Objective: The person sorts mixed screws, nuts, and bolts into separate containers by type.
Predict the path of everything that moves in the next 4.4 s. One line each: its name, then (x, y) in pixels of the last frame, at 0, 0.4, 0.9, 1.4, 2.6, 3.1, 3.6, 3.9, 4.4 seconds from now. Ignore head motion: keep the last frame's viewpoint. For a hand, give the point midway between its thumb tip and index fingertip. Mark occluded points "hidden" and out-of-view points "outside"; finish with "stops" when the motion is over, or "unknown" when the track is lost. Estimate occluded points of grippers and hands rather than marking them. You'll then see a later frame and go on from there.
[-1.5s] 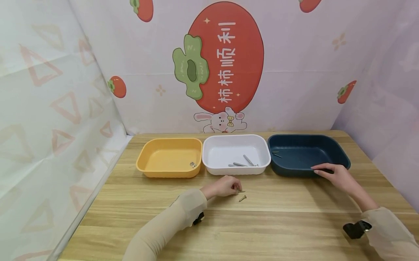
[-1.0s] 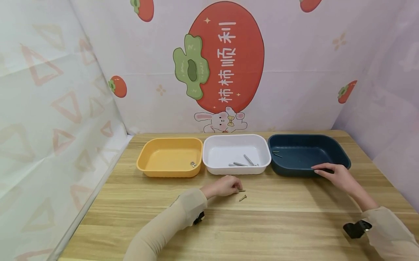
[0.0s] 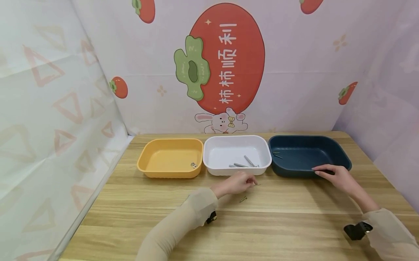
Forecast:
small brass screw: (257, 184) (265, 181) (278, 175) (285, 165) hidden (288, 164) stops
left hand: (256, 186) (266, 183) (276, 177) (284, 167) (288, 162) (285, 167) (279, 177) (273, 181) (260, 188)

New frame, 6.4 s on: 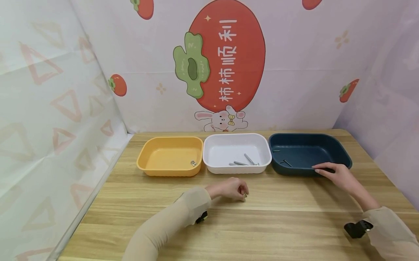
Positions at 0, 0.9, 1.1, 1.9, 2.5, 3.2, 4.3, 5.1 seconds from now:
small brass screw: (244, 196) (245, 197) (248, 196) (258, 184) (273, 175) (284, 165) (284, 159) (289, 165)
left hand: (247, 199) (246, 199) (248, 198) (260, 186) (274, 176) (286, 165) (287, 158) (278, 161)

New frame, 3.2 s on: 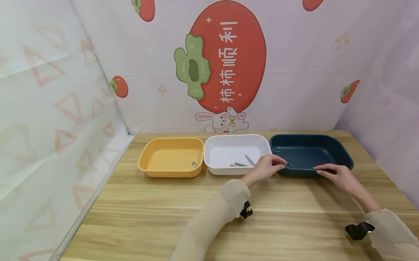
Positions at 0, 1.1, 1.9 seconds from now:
left hand: (287, 166) (288, 159) (279, 162)

